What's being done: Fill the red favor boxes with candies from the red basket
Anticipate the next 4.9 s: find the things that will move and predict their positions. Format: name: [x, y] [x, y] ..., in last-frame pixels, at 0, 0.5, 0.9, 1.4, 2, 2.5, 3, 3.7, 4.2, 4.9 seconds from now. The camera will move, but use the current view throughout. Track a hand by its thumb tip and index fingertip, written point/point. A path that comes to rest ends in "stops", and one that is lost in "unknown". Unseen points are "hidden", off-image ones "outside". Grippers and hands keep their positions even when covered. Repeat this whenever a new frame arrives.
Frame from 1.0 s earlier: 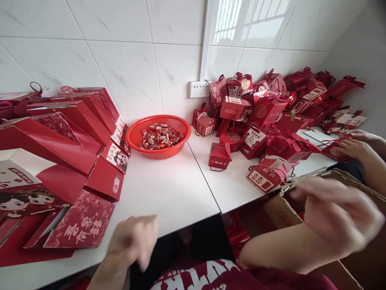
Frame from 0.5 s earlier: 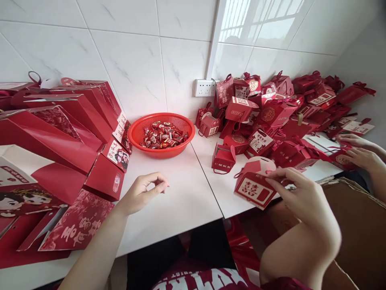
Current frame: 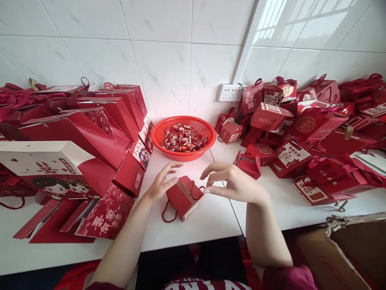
red favor box with white label and cord handles: [184, 197] [190, 186] [191, 183] [184, 172] [187, 173] [186, 174] [187, 169] [189, 179] [189, 184] [188, 186]
left hand: [178, 177]/[183, 166] [182, 178]/[184, 175] [185, 192]/[182, 178] [170, 168]/[165, 158] [174, 172]/[171, 180] [167, 168]/[159, 178] [172, 171]/[174, 158] [181, 177]/[174, 184] [179, 182]/[184, 174] [177, 175]/[181, 170]
right hand: [203, 193]/[205, 193] [190, 176]/[194, 183] [201, 168]/[206, 174] [198, 161]/[198, 168] [206, 157]/[204, 174] [202, 165]/[207, 173] [205, 163]/[198, 157] [196, 171]/[203, 174] [195, 178]/[187, 166] [192, 204]/[184, 167]

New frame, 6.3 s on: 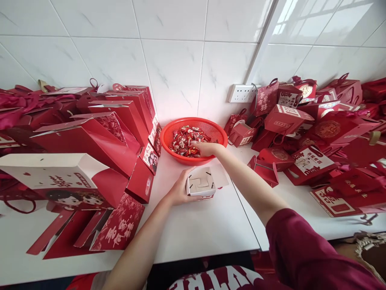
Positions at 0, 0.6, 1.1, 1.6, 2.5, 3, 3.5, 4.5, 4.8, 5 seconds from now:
red wrapped candy: hidden hidden [198, 150] [204, 186] stops
red wrapped candy with round emblem: hidden hidden hidden hidden hidden hidden [180, 143] [195, 190] stops
left hand: [201, 200]/[195, 167] [201, 201]/[195, 168] [202, 200]/[197, 168] [202, 199]/[196, 167] [184, 132]/[181, 132] [183, 131]/[181, 137] [189, 139]/[186, 140] [204, 173]/[208, 166] [190, 178]/[188, 165] [190, 181]/[190, 170]
right hand: [200, 156]/[190, 146] [199, 152]/[192, 143] [205, 144]/[197, 142] [214, 195]/[206, 174] [210, 195]/[205, 173] [210, 195]/[205, 171] [209, 194]/[205, 171] [207, 198]/[203, 172] [205, 200]/[201, 170] [205, 200]/[204, 166]

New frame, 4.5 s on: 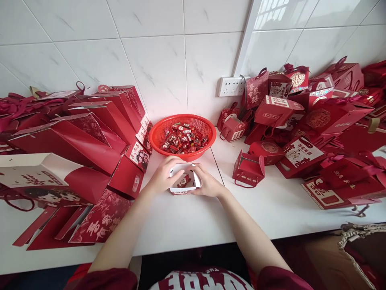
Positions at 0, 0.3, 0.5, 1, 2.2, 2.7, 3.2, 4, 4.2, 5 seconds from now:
red favor box with white label and cord handles: [185, 180] [181, 182] [181, 182] [181, 181] [180, 182] [179, 181] [180, 184] [183, 187] stops
left hand: [184, 170]/[188, 164] [172, 176]/[171, 163] [172, 179]/[173, 168] [171, 176]/[174, 167] [169, 174]/[173, 169] [168, 175]/[172, 168] [171, 173]/[173, 175] [173, 178]/[171, 181] stops
right hand: [189, 195]/[186, 170] [189, 197]/[182, 168] [188, 196]/[185, 164] [187, 198]/[188, 161] [185, 198]/[187, 165] stops

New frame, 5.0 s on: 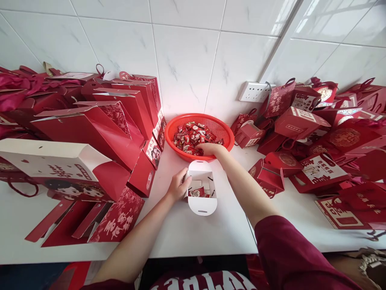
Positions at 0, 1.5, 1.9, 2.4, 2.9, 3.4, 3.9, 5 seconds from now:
red favor box with white label and cord handles: [201, 188] [205, 190] [205, 190] [206, 191] [208, 192] [210, 188] [206, 189] [203, 187]
red wrapped candy: [198, 151] [201, 184] [201, 184] [201, 184] [201, 184] [201, 184] [201, 184] hidden
left hand: [192, 177]/[187, 181] [193, 180]/[195, 175] [189, 172]/[194, 171] [199, 183]/[195, 161] [197, 178]/[201, 166] [191, 188]/[193, 189] [183, 182]/[184, 172] [193, 181]/[196, 168]
right hand: [204, 156]/[194, 151] [227, 187]/[213, 176] [219, 187]/[208, 176] [213, 187]/[205, 173] [217, 183]/[215, 164] [238, 180]/[228, 191] [222, 176]/[225, 187] [210, 188]/[209, 167]

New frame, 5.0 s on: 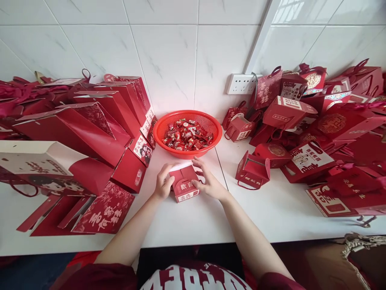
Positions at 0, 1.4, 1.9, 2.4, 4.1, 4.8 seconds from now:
red favor box with white label and cord handles: [185, 181] hidden hidden outside [95, 109] [95, 109]
red and cream box with cartoon wedding couple: [51, 169] [51, 177] [55, 165] [168, 166] [46, 169] [60, 171]
right hand: [192, 181]/[192, 162] [69, 160]/[81, 142] [76, 139]/[82, 145] [193, 144]/[199, 145] [83, 161]/[86, 160] unknown

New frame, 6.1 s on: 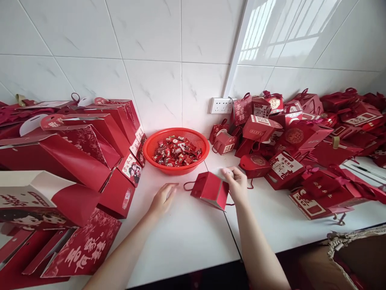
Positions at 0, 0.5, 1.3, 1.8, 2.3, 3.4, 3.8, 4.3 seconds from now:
small red favor box with gold lettering: [210, 190] [187, 207] [187, 205] [187, 209] [184, 204] [180, 196] [182, 195] [182, 199]
left hand: [175, 189]/[179, 185] [180, 203]/[180, 184] [176, 195]/[181, 189] [177, 191]/[179, 194] [173, 190]/[175, 193] [161, 193]/[162, 198] [172, 192]/[167, 195] [169, 194]/[172, 198]
right hand: [221, 171]/[220, 175] [193, 188]/[195, 187] [192, 187]/[188, 190] [186, 188]/[185, 192] [186, 196]/[189, 199] [192, 190]/[196, 199] [191, 186]/[194, 196] [185, 211]/[180, 189]

